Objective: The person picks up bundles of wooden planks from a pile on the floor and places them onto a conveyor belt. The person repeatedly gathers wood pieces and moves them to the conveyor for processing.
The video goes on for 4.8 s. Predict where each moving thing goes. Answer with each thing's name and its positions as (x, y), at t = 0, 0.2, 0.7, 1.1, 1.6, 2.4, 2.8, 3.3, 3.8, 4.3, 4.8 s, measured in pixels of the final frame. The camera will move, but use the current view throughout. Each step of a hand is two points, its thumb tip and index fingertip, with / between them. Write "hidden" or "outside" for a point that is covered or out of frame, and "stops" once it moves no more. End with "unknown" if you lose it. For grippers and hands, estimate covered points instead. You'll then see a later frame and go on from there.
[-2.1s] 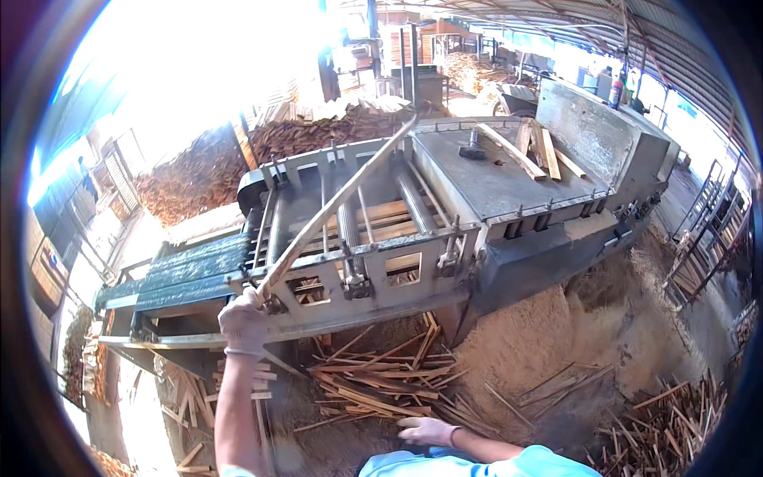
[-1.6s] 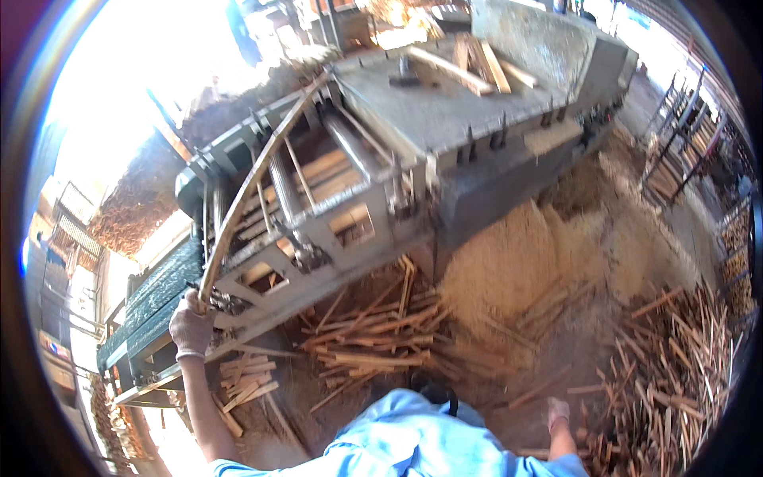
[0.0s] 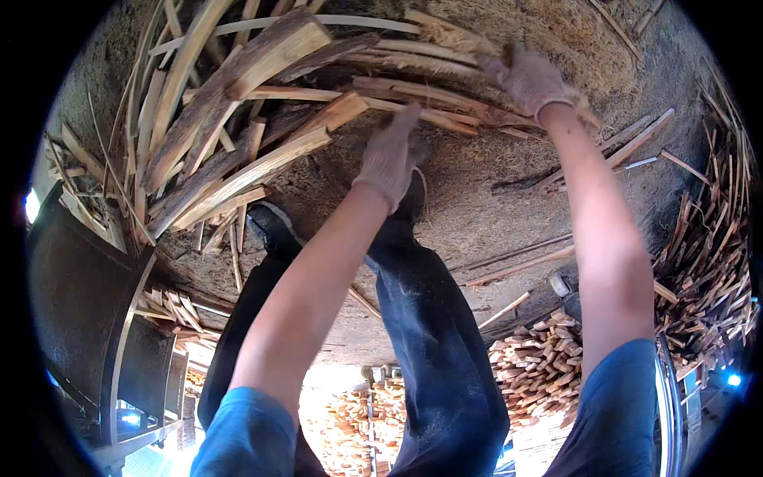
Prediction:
small bunch of thin wood scraps: (444, 81) (443, 118) (528, 260) (294, 325) (190, 173) hidden hidden hidden hidden hidden hidden
large bundle of rough wood offcuts: (232, 119) (232, 119) (232, 119) (232, 119) (232, 119) (243, 150) (237, 155) (248, 148) (266, 170) (318, 235) (439, 277)
left hand: (412, 120)/(414, 122) (414, 116)/(415, 118) (543, 257)/(520, 238) (433, 104)/(397, 96) (171, 165)/(158, 138) (140, 91)/(148, 77) (158, 123)/(168, 109) (166, 116)/(176, 101) (181, 137)/(192, 114) (186, 228)/(195, 191) (198, 355)/(200, 296)
right hand: (483, 60)/(517, 47) (453, 137)/(481, 127) (512, 311)/(522, 297) (398, 273)/(431, 250) (213, 223)/(244, 209) (321, 192)/(301, 184) (318, 182)/(297, 176) (300, 180)/(279, 177) (310, 202)/(290, 199) (335, 311)/(311, 303) (357, 381)/(327, 370)

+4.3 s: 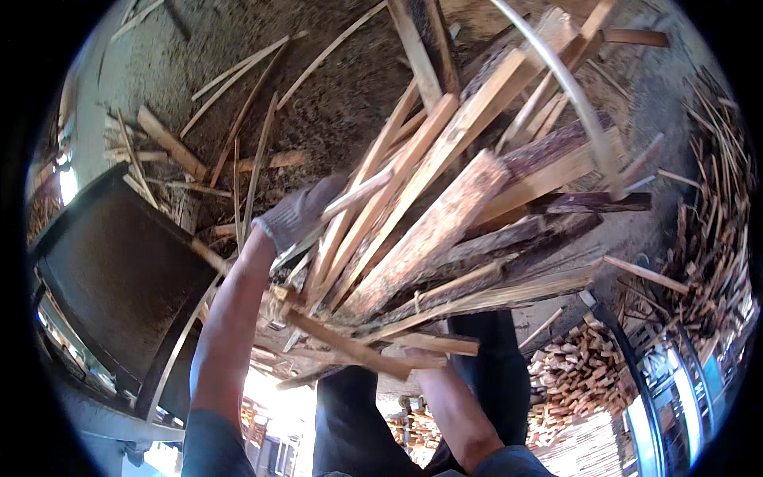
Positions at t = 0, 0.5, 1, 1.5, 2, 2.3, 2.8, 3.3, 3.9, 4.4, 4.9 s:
large bundle of rough wood offcuts: (429, 227) (493, 232) (662, 175) (734, 241) (735, 314) (721, 292) (713, 283) (714, 294) (703, 286) stops
left hand: (330, 204)/(341, 179) (391, 266)/(401, 224) unknown
right hand: (422, 299)/(398, 296) (443, 353)/(417, 346) (582, 356)/(568, 343) (703, 326)/(709, 305) (725, 361)/(730, 347) (717, 335)/(712, 337) (717, 320)/(713, 331) (715, 324)/(712, 333) (716, 327)/(712, 331) (733, 299)/(735, 294) (751, 253)/(747, 232)

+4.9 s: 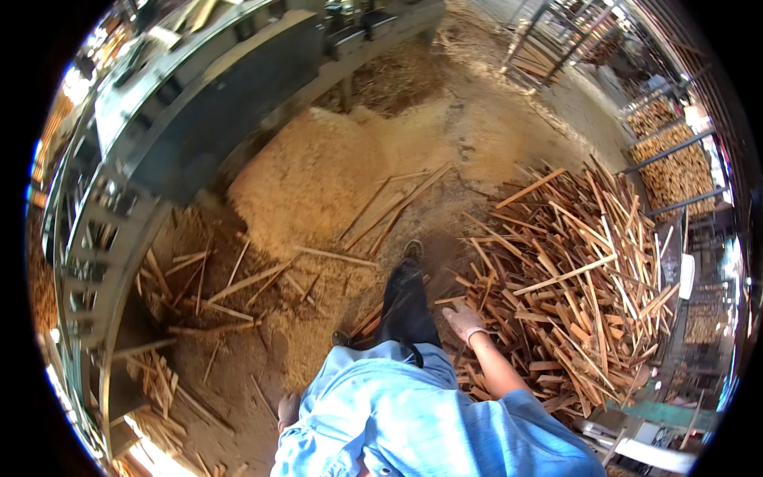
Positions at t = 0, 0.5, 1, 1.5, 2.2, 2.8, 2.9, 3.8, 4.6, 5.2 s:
left hand: (300, 396)/(299, 395) (331, 329)/(328, 331) (397, 262)/(390, 268) (428, 243)/(423, 251) (482, 250)/(476, 257) (491, 273)/(487, 276) (505, 272)/(501, 274) (440, 305)/(439, 308) (419, 355)/(417, 355) (358, 390)/(360, 387)
right hand: (450, 311)/(459, 302) (490, 295)/(488, 295) (515, 227)/(510, 225) (503, 165)/(498, 167) (493, 114)/(485, 116) (469, 122)/(464, 124) (448, 123)/(446, 123) (376, 162)/(381, 160) (369, 202)/(370, 203) (338, 243)/(346, 236)

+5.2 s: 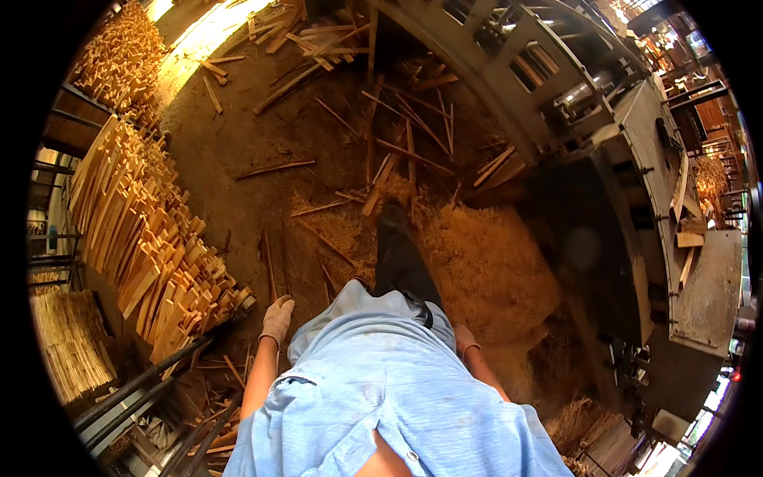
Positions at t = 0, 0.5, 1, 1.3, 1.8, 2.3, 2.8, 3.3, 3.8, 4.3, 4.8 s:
narrow pale wooden plank: hidden hidden (354, 27) (354, 27) (354, 27) (366, 32) (343, 44) hidden hidden hidden hidden
bundle of short sawn planks: (328, 43) (328, 43) (328, 43) (328, 43) (328, 43) (328, 43) (328, 43) (335, 46) (340, 55) (341, 61) (334, 59)
left hand: (290, 303)/(290, 300) (320, 338)/(322, 341) (332, 291)/(337, 293) (300, 246)/(305, 247) (236, 170)/(238, 177) (263, 135)/(264, 150) (253, 110)/(254, 119) (321, 52)/(316, 49) (304, 55)/(293, 56) (317, 56)/(320, 70) (312, 57)/(316, 68)
right hand: (443, 323)/(445, 325) (467, 229)/(469, 235) (416, 144)/(420, 148) (386, 131)/(395, 135) (334, 52)/(346, 51) (372, 43)/(377, 35) (360, 46)/(365, 46) (354, 34)/(362, 30) (349, 47)/(360, 48) (360, 32)/(369, 36) (345, 38)/(354, 40)

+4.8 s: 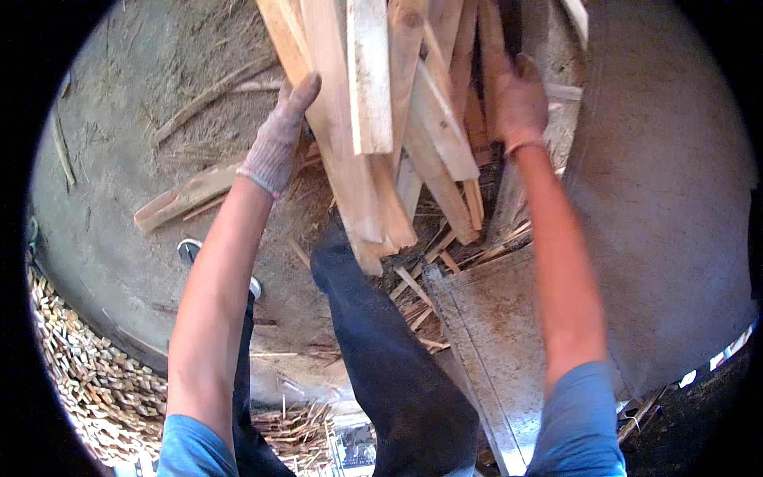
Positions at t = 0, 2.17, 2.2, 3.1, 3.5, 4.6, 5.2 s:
bundle of short sawn planks: (387, 107) (341, 163) (340, 162) hidden (69, 360) (145, 327) (136, 307)
left hand: (311, 75)/(315, 78) (193, 257)/(249, 200) (186, 276)/(238, 212) unknown
right hand: (487, 50)/(499, 54) (240, 238)/(276, 186) (225, 262)/(268, 195) unknown

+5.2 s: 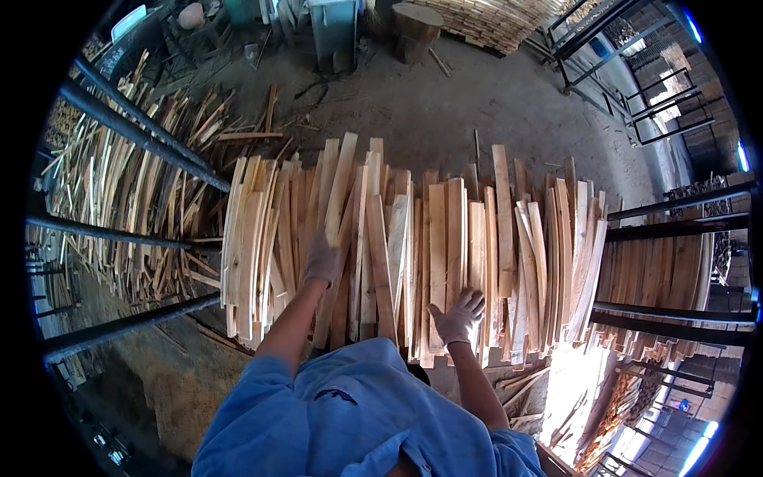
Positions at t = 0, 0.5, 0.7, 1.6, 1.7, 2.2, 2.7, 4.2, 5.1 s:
bundle of short sawn planks: (364, 238) (345, 182) (345, 182) (345, 182) (345, 182) (345, 182) (345, 182) hidden hidden
left hand: (335, 248)/(320, 229) (334, 301)/(326, 286) (338, 300)/(333, 286) (328, 426)/(332, 426) (334, 431)/(340, 431) (301, 417)/(299, 411) (336, 390)/(335, 384) (432, 456)/(432, 445) (418, 457)/(412, 453)
right hand: (430, 306)/(475, 288) (426, 309)/(470, 287) (432, 309)/(470, 288) (442, 278)/(466, 249) (440, 299)/(461, 269) (440, 419)/(455, 408) (432, 461)/(425, 462) (404, 475)/outside (412, 458)/(405, 455)

